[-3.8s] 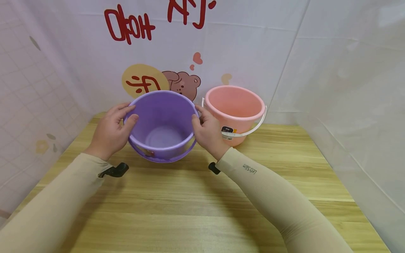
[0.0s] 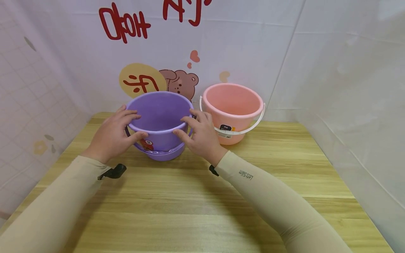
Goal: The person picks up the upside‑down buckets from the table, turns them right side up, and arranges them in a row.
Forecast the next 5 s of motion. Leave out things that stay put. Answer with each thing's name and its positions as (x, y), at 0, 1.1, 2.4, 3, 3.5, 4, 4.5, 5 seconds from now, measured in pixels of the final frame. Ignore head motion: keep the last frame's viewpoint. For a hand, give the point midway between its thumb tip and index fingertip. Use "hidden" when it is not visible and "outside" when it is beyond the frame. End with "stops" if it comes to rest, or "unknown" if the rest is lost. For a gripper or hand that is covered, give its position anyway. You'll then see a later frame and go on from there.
purple plastic bucket: (161, 125) (160, 124) (160, 125) (161, 123) (162, 123) (164, 120) (165, 114) (166, 112)
left hand: (144, 126) (143, 126) (144, 126) (145, 126) (147, 124) (149, 119) (150, 110) unknown
right hand: (178, 127) (177, 127) (178, 127) (178, 126) (179, 124) (182, 118) (183, 110) (183, 106)

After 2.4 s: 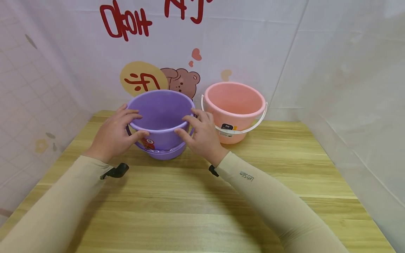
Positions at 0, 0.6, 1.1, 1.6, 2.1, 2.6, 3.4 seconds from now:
purple plastic bucket: (161, 124) (163, 122) (163, 122) (165, 119) (166, 113) (168, 111) (169, 109)
left hand: (145, 125) (146, 125) (148, 123) (150, 118) (152, 109) unknown
right hand: (179, 126) (179, 125) (180, 124) (184, 117) (184, 109) (185, 104) (186, 101)

